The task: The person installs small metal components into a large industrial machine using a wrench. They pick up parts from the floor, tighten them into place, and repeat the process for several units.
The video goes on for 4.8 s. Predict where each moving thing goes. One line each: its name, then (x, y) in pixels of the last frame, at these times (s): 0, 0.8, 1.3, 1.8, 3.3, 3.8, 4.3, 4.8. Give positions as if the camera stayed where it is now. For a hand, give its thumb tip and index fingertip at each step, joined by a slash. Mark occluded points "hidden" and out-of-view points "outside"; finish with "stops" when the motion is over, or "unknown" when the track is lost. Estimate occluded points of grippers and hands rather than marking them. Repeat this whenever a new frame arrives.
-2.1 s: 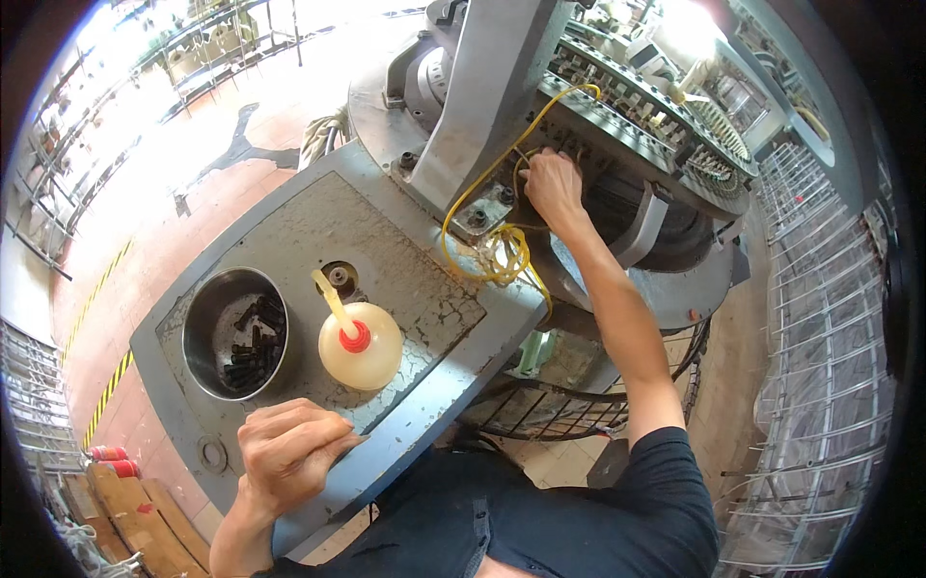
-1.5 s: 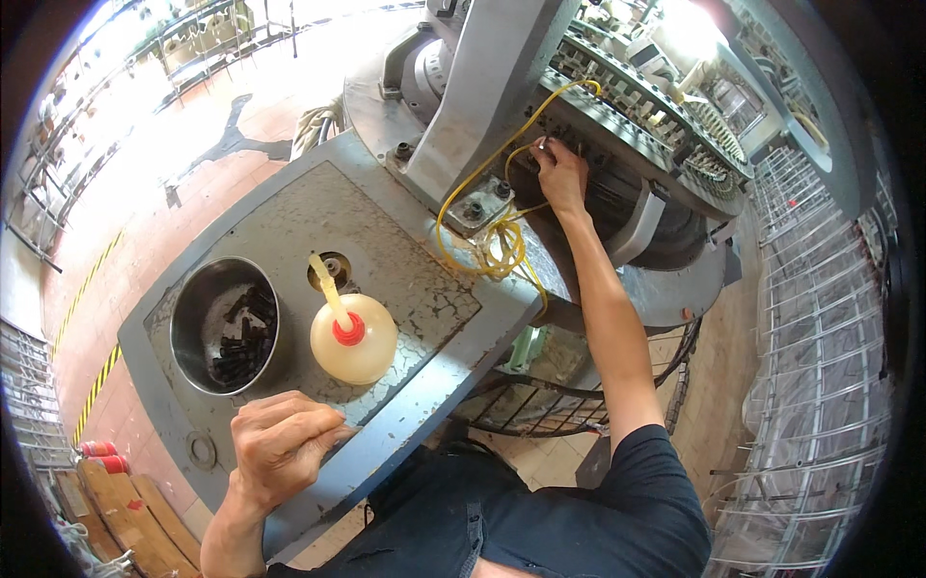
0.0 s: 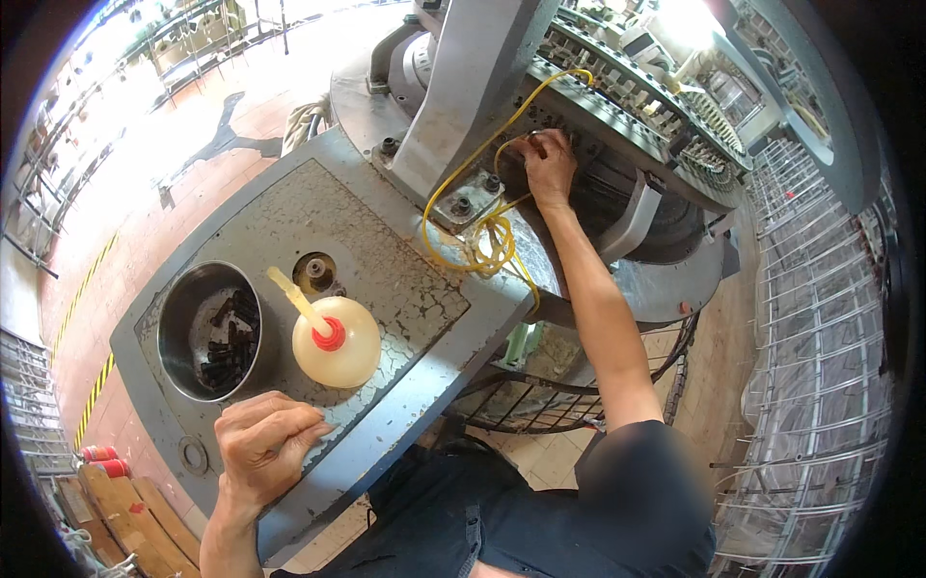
right hand: (516, 144)/(527, 141) (528, 113)/(531, 129) (523, 117)/(524, 135) (528, 122)/(522, 132) (525, 137)/(524, 127) (533, 152)/(534, 149) (531, 156)/(529, 156) (531, 162)/(534, 160)

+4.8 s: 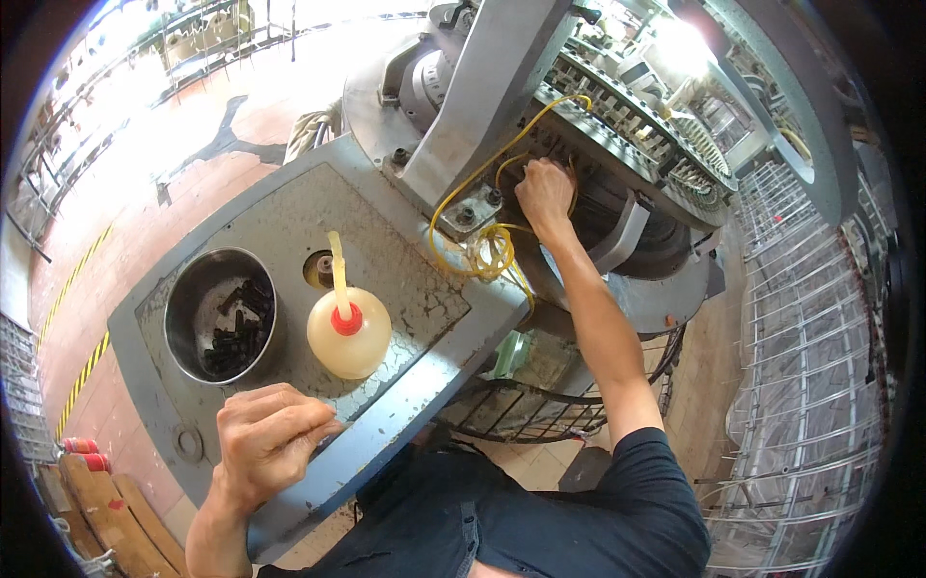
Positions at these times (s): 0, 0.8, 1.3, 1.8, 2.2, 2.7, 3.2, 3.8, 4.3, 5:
small metal hex wrench: hidden (523, 164) (528, 165) (559, 170) (547, 161) (533, 160) (538, 163) (545, 167) (542, 173) hidden
tangled yellow cable: (488, 251) (488, 251) (488, 251) (488, 251) (488, 251) (488, 251) (488, 251) (488, 251) (488, 251) (469, 245)
left hand: (329, 422)/(327, 418) (335, 424)/(331, 418) (333, 425)/(324, 422) (338, 417)/(332, 410) (329, 415)/(329, 410) (331, 415)/(328, 409) (335, 416)/(332, 409) (332, 413)/(329, 406) (386, 437)/(383, 419) (453, 250)/(450, 251)
right hand: (529, 180)/(531, 178) (521, 171)/(520, 162) (525, 166)/(526, 163) (565, 177)/(567, 168) (550, 166)/(554, 158) (545, 164)/(550, 167) (546, 160)/(549, 164) (548, 156)/(541, 158) (549, 159)/(541, 159) (524, 152)/(520, 163)

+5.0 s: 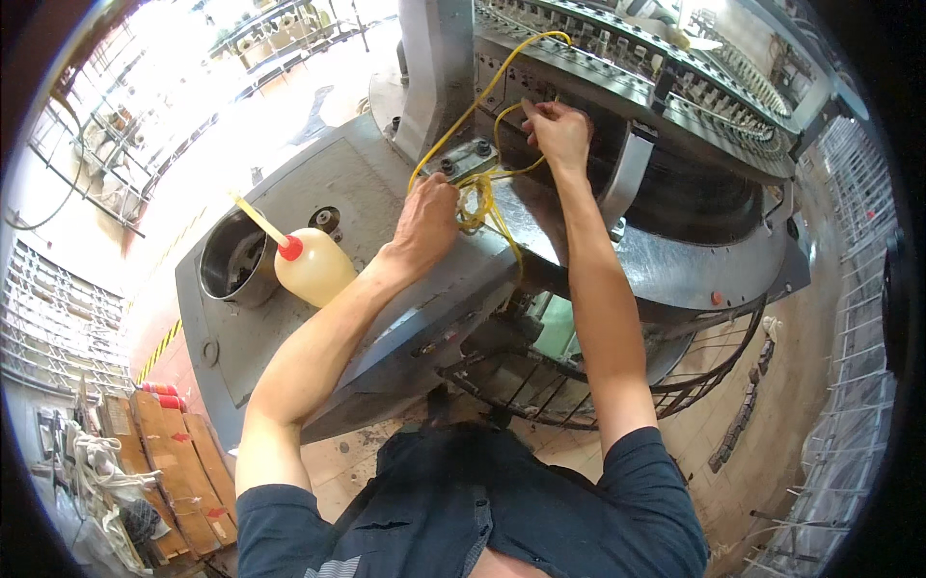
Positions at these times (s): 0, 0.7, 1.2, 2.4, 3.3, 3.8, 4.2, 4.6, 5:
small metal hex wrench: hidden hidden hidden (547, 123) (550, 126) (566, 120) (565, 129) hidden hidden
left hand: (450, 204)/(448, 205) (385, 287)/(400, 269) (153, 397)/(131, 382) (331, 363)/(346, 346) (328, 363)/(333, 353) (327, 366)/(332, 358) (322, 366)/(331, 358) (324, 362)/(332, 355) (316, 361)/(324, 351)
right hand: (523, 103)/(527, 116) (536, 108)/(528, 110) (545, 100)/(538, 116) (548, 111)/(545, 110) (544, 117)/(549, 117) (570, 122)/(572, 115) (561, 130)/(564, 127) (569, 132)/(567, 131) (561, 134)/(568, 134)

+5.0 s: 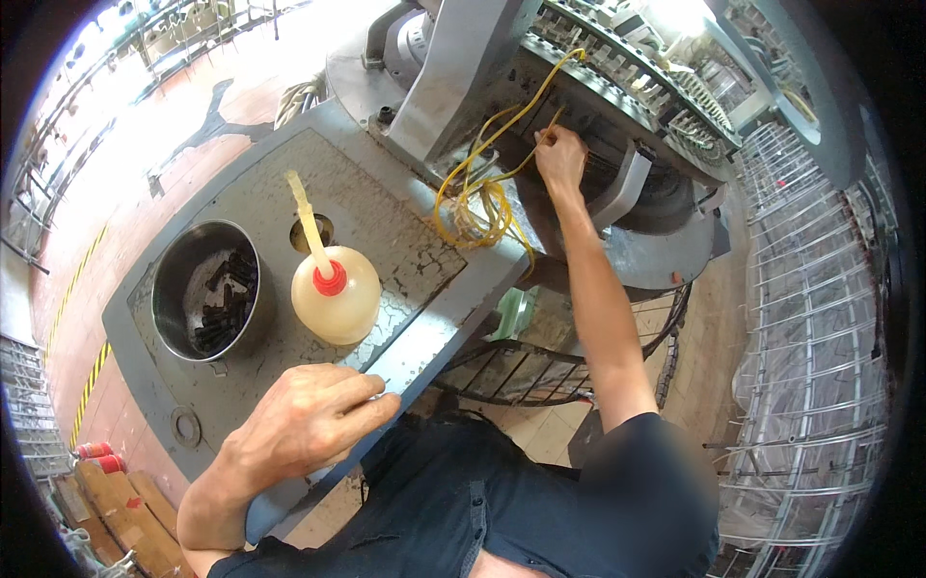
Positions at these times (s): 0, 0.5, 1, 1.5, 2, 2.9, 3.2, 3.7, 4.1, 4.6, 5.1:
small metal hex wrench: hidden hidden (548, 130) (569, 131) hidden hidden hidden (561, 133) stops
tangled yellow cable: (480, 211) (480, 211) (480, 211) (484, 204) (476, 211) (487, 205) (484, 207) (500, 222) (495, 224) (476, 217) (491, 230)
left hand: (373, 414)/(387, 401) (353, 429)/(365, 407) (412, 423)/(439, 400) (462, 213)/(462, 183) (448, 223)/(453, 193) (472, 253)/(489, 234) (477, 263)/(491, 253) (410, 369)/(437, 345) (427, 353)/(446, 338) (443, 232)/(446, 214) (447, 309)/(455, 303)
right hand: (539, 135)/(542, 135) (543, 135)/(540, 134) (549, 135)/(550, 129) (576, 136)/(575, 118) (578, 146)/(572, 126) (570, 119)/(560, 129) (560, 123)/(554, 126) (563, 125)/(555, 128) (564, 124)/(556, 123) (565, 124)/(555, 129) (562, 117)/(556, 129)

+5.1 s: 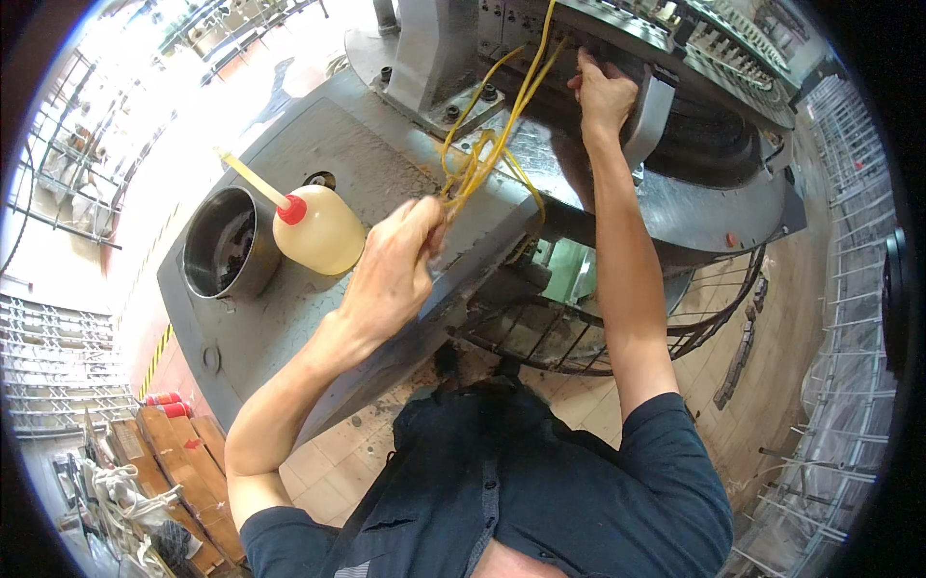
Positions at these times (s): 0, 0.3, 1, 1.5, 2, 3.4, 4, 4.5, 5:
left hand: (423, 253)/(426, 246) (315, 413)/(319, 407) (168, 367)/(143, 346) (328, 364)/(352, 341) (344, 351)/(357, 330) (333, 362)/(349, 344) (315, 374)/(326, 352) (316, 367)/(334, 350) (318, 366)/(331, 349)
right hand: (578, 54)/(577, 67) (583, 62)/(574, 61) (578, 60)/(584, 70) (583, 56)/(579, 66) (589, 61)/(580, 65) (588, 87)/(589, 82) (582, 78)/(593, 82) (560, 73)/(565, 71) (564, 70)/(565, 69)

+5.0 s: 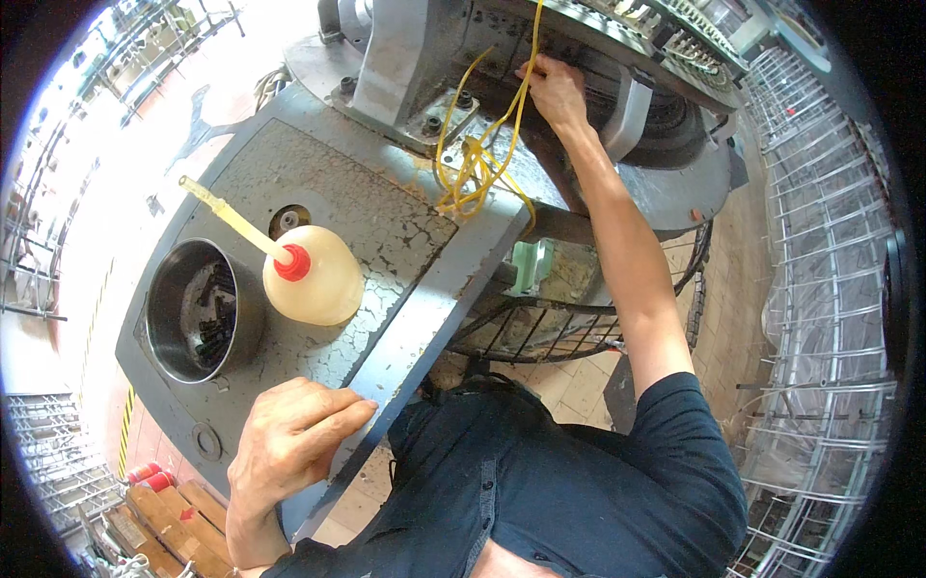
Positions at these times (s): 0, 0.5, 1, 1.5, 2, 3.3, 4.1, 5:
small metal hex wrench: (524, 72) hidden hidden hidden hidden hidden (544, 146) (544, 146)
metal air blow gun: hidden hidden hidden (625, 344) (625, 344) (603, 345) (717, 199) (681, 201)
left hand: (350, 430)/(367, 411) (344, 436)/(366, 409) (348, 434)/(365, 415) (354, 389)/(379, 371) (542, 409)/(561, 397) (608, 368)/(613, 354) (522, 351)/(524, 330) (565, 196)/(567, 170)
right hand: (524, 69)/(523, 67) (518, 71)/(521, 66) (525, 79)/(512, 65) (498, 76)/(486, 72) (460, 66)/(457, 59) (596, 352)/(601, 347) (689, 207)/(685, 202) (661, 196)/(669, 203)

